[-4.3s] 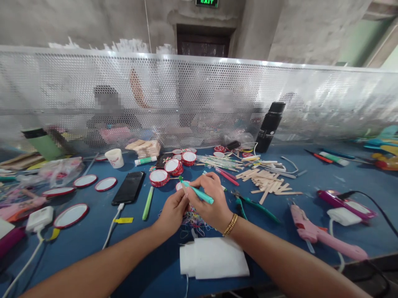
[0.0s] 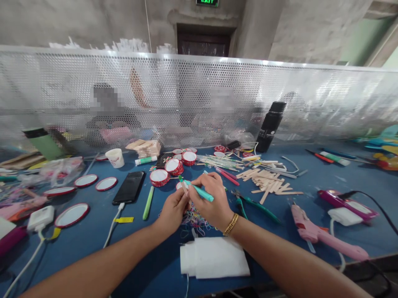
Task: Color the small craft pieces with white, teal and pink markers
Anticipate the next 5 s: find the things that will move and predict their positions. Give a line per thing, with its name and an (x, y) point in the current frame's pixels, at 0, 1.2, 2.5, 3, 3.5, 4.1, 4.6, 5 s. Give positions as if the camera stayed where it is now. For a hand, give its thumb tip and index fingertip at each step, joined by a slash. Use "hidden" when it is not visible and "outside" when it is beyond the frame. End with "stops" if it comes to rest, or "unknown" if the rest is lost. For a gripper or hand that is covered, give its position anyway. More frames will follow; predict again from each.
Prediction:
right hand: (190, 186)/(193, 191) (195, 184)/(192, 178) (191, 187)/(193, 192) stops

